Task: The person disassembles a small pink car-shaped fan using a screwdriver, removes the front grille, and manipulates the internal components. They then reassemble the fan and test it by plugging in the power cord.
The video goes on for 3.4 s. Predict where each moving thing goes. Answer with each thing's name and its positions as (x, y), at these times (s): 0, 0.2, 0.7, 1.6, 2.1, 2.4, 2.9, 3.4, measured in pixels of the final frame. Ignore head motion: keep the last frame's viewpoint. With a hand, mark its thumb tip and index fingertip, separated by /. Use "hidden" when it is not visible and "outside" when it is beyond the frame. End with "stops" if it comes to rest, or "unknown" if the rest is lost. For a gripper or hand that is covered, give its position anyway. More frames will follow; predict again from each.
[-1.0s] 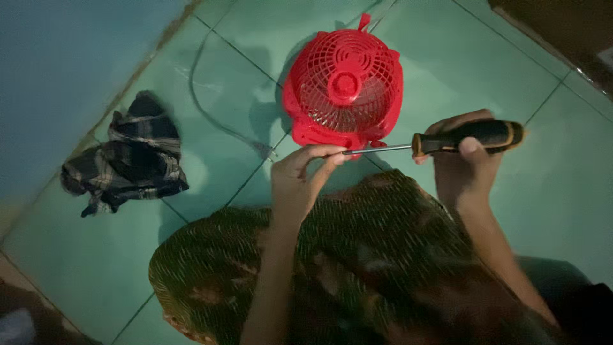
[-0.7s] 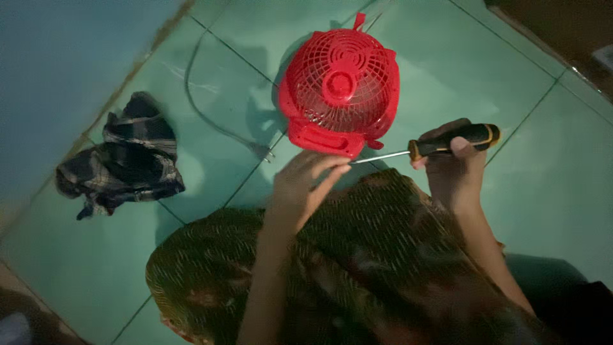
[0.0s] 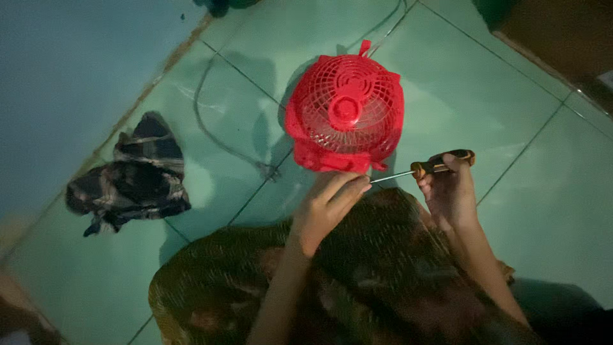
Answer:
black and yellow screwdriver: (427, 168) (430, 169) (437, 168) (441, 167) (438, 168) (437, 170) (462, 154) (428, 143)
left hand: (367, 191)/(366, 178) (374, 191)/(372, 179) (377, 189)/(373, 176) (376, 189)/(372, 177) (374, 190)/(372, 178) (378, 192)/(376, 178) (348, 182)/(338, 155) (350, 180)/(347, 163)
right hand: (449, 154)/(438, 166) (451, 155)/(440, 166) (458, 158)/(444, 169) (465, 157)/(448, 167) (463, 158)/(445, 166) (462, 159)/(445, 167) (482, 146)/(480, 150) (430, 134)/(431, 139)

